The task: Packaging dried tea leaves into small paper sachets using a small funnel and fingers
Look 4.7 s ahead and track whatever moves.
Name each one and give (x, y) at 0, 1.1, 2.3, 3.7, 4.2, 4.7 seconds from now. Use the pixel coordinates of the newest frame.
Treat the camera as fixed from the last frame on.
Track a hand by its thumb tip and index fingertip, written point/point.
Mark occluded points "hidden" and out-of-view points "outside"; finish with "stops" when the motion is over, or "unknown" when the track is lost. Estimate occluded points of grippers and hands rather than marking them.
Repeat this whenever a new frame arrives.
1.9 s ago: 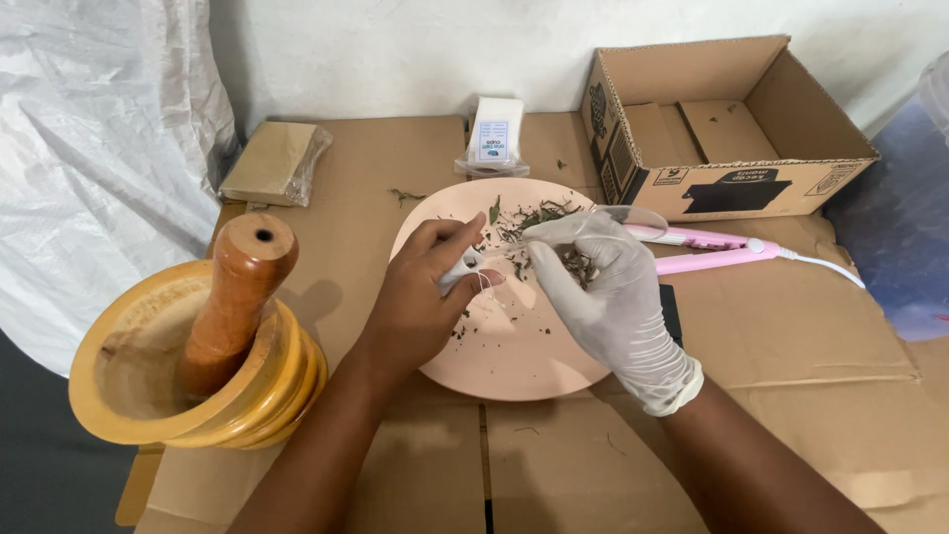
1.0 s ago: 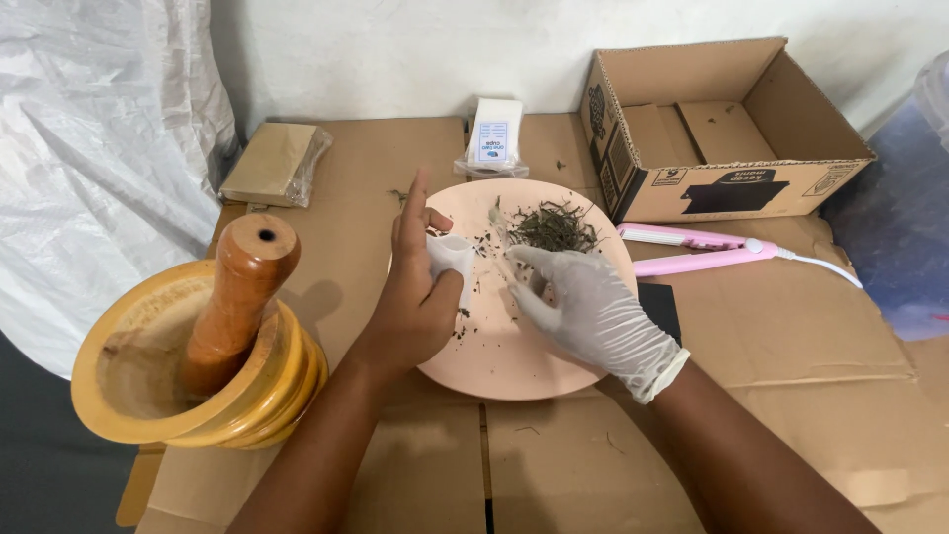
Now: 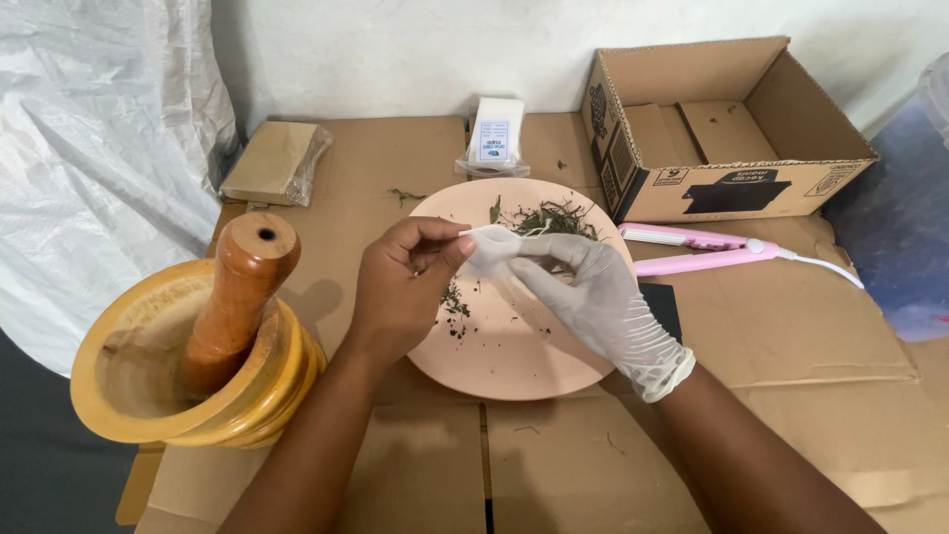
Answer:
white paper tea sachet: (491, 251) (447, 225) (501, 268) (492, 278) (490, 280) (493, 266)
clear plastic spoon: hidden (554, 201) (591, 223) (585, 215) (590, 220) (597, 206)
left hand: (470, 242)/(469, 230) (422, 213)/(418, 210) (480, 255)/(482, 247) (477, 253)/(479, 246) (477, 250)/(479, 244) (491, 291)/(488, 234)
right hand: (504, 263)/(497, 247) (522, 259)/(527, 240) (516, 248)/(525, 231) (516, 256)/(519, 243) (511, 254)/(519, 242) (534, 232)/(540, 224)

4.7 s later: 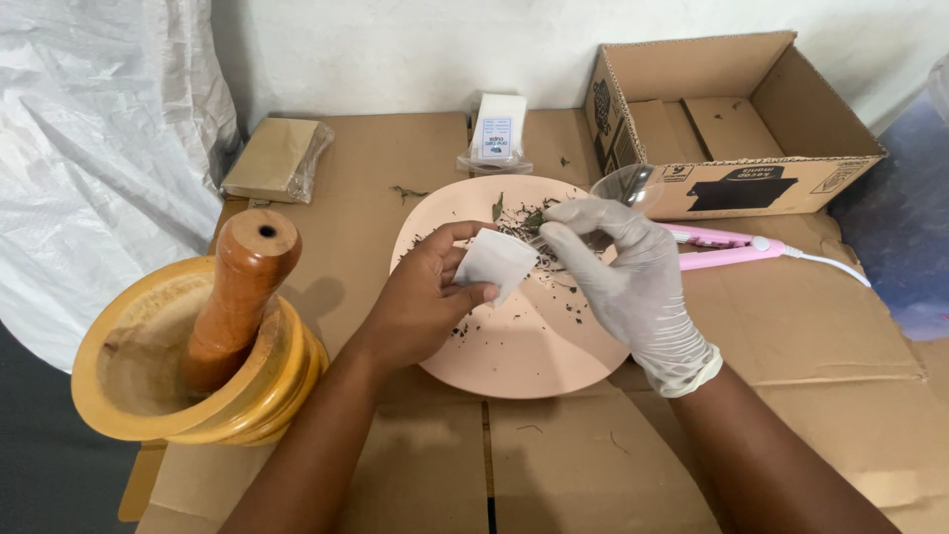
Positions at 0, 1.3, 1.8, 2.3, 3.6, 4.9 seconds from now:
white paper tea sachet: (495, 264) (495, 267) (491, 260) (515, 278) (504, 260) (418, 205)
clear plastic spoon: (601, 203) (601, 206) (614, 202) (593, 201) (597, 202) (483, 262)
left hand: (493, 289)/(490, 232) (474, 250)/(494, 253) (466, 247)/(484, 240) (484, 282)/(481, 240) (481, 260)/(490, 254) (402, 211)/(405, 205)
right hand: (537, 230)/(543, 222) (529, 240)/(539, 223) (564, 205)/(573, 185) (557, 216)/(550, 202) (539, 229)/(540, 207) (524, 272)/(488, 254)

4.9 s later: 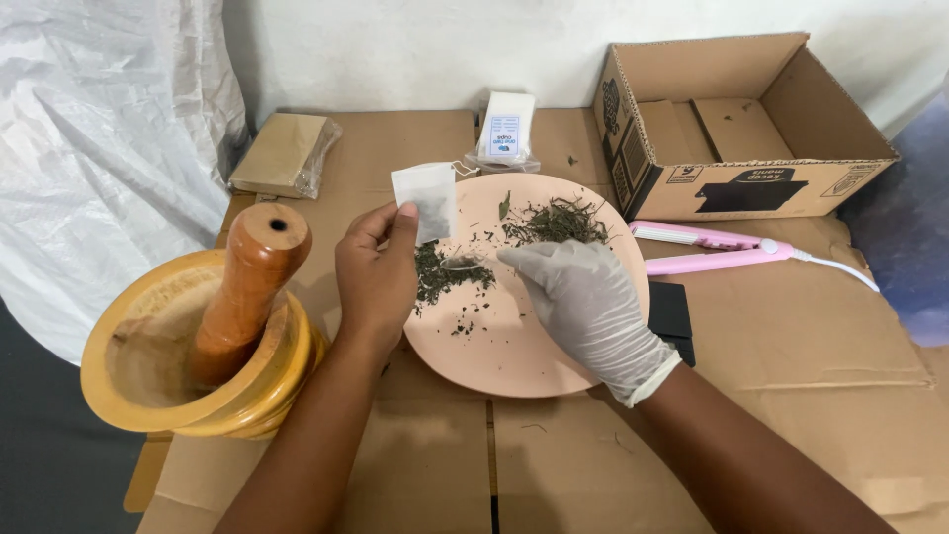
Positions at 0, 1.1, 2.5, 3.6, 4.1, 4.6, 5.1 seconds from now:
white paper tea sachet: (426, 202) (464, 217) (497, 252) (499, 272) (499, 266) (507, 262) (494, 264)
clear plastic spoon: (489, 260) (550, 198) (526, 230) (512, 229) (517, 226) (512, 223) (505, 223)
left hand: (409, 207)/(412, 202) (435, 224)/(440, 213) (512, 280)/(484, 207) (513, 275)/(499, 233) (501, 269)/(495, 230) (523, 272)/(498, 226) (504, 275)/(490, 233)
right hand: (531, 270)/(494, 252) (590, 219)/(560, 195) (513, 256)/(519, 248) (497, 265)/(502, 256) (506, 254)/(511, 253) stops

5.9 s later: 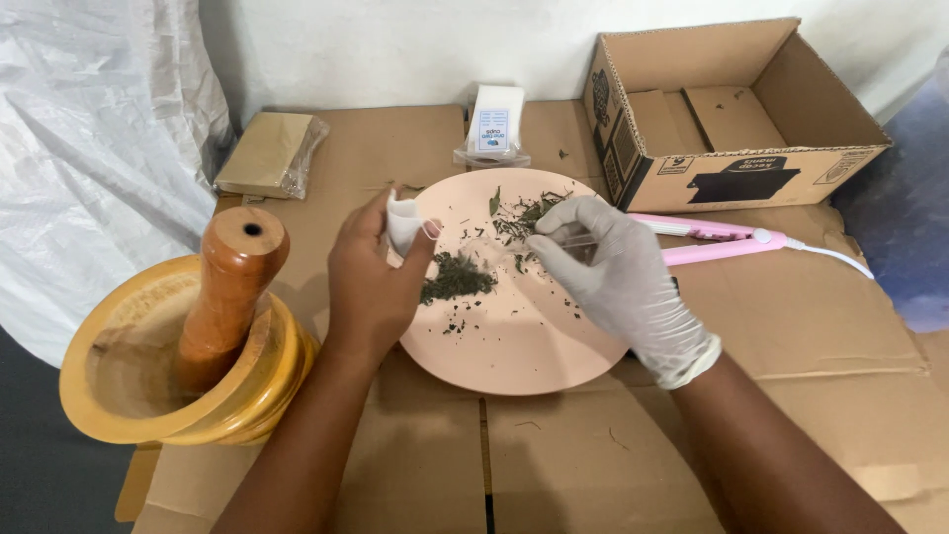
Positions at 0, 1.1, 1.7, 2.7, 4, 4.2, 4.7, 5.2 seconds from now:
white paper tea sachet: (403, 227) (393, 221) (437, 251) (432, 244) (442, 250) stops
clear plastic spoon: (526, 248) (508, 258) (522, 250) (539, 230) (546, 211) stops
left hand: (434, 223)/(396, 187) (426, 219)/(385, 184) (462, 252)/(440, 217) (457, 248)/(431, 205) (473, 258)/(449, 209) (473, 258)/(449, 207) (470, 259)/(448, 205) (469, 259)/(456, 203)
right hand: (528, 243)/(536, 226) (513, 253)/(518, 232) (542, 237)/(557, 222) (559, 220)/(566, 212) (575, 202)/(581, 175) (573, 207)/(579, 174) (575, 215)/(581, 175) (577, 203)/(585, 170)

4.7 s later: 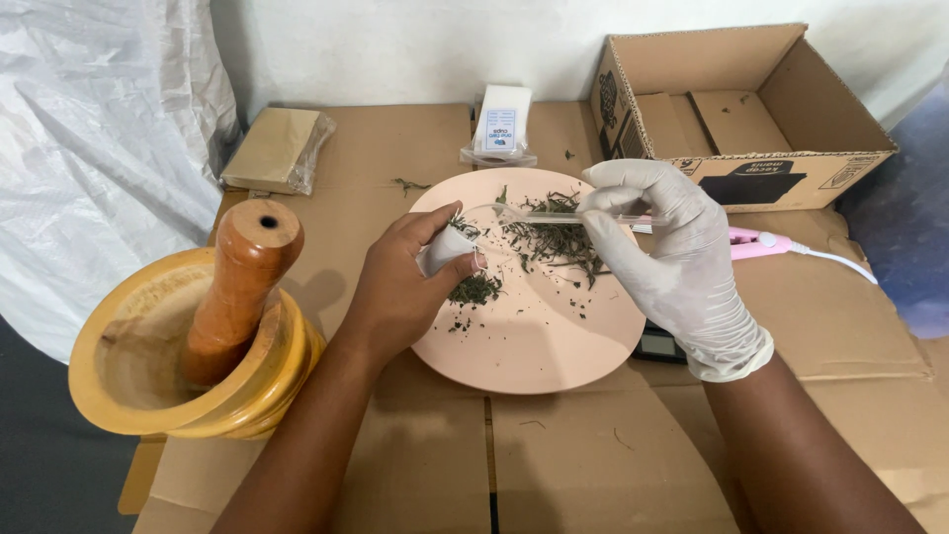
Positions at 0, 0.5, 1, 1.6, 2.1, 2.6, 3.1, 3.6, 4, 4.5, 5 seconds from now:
white paper tea sachet: (446, 251) (449, 251) (454, 248) (439, 239) (442, 245) (457, 271) (451, 257) (430, 235) stops
clear plastic spoon: (552, 218) (553, 211) (547, 221) (535, 241) (575, 247) (546, 254) (534, 250) (558, 225) (559, 219) stops
left hand: (478, 257)/(456, 203) (477, 257)/(464, 201) (474, 259)/(464, 201) (469, 242)/(444, 191) (467, 247)/(447, 197) (478, 269)/(469, 233) (476, 254)/(459, 211) (461, 234)/(434, 186) (462, 237)/(435, 186) (464, 240)/(437, 187) (467, 244)/(441, 189)
right hand: (584, 214)/(591, 174) (586, 202)/(595, 169) (586, 209)/(589, 174) (552, 228)/(560, 186) (593, 222)/(595, 180) (556, 238)/(561, 211) (551, 231)/(549, 209) (575, 209)/(573, 189) (582, 199)/(581, 182) (592, 200)/(589, 178) (602, 198)/(594, 175)

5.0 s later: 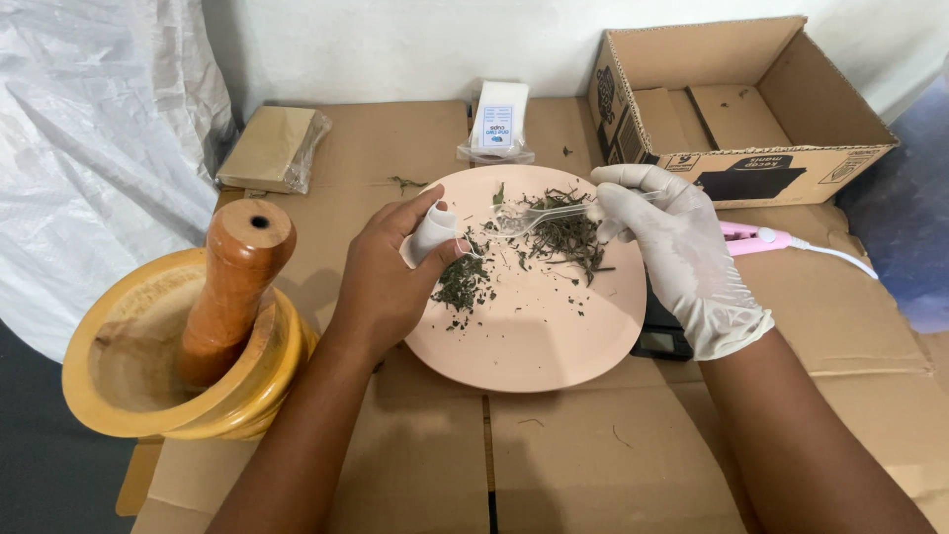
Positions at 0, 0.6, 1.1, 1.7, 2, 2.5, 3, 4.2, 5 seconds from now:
white paper tea sachet: (432, 234) (460, 256) (456, 252) (487, 266) (504, 243) (501, 246) (510, 236) (456, 229) (460, 238)
left hand: (464, 241)/(438, 187) (487, 263)/(467, 206) (486, 256)/(464, 202) (466, 246)/(472, 183) (474, 237)/(468, 190) (478, 237)/(479, 211) (499, 254)/(481, 208) (459, 241)/(463, 219) (451, 255)/(457, 236)
right hand: (600, 194)/(592, 171) (582, 201)/(591, 160) (594, 196)/(601, 163) (500, 272)/(500, 238) (524, 234)/(520, 222) (516, 241)/(517, 231) (502, 247)/(504, 244) (500, 314)/(501, 287) (562, 256)/(528, 243)

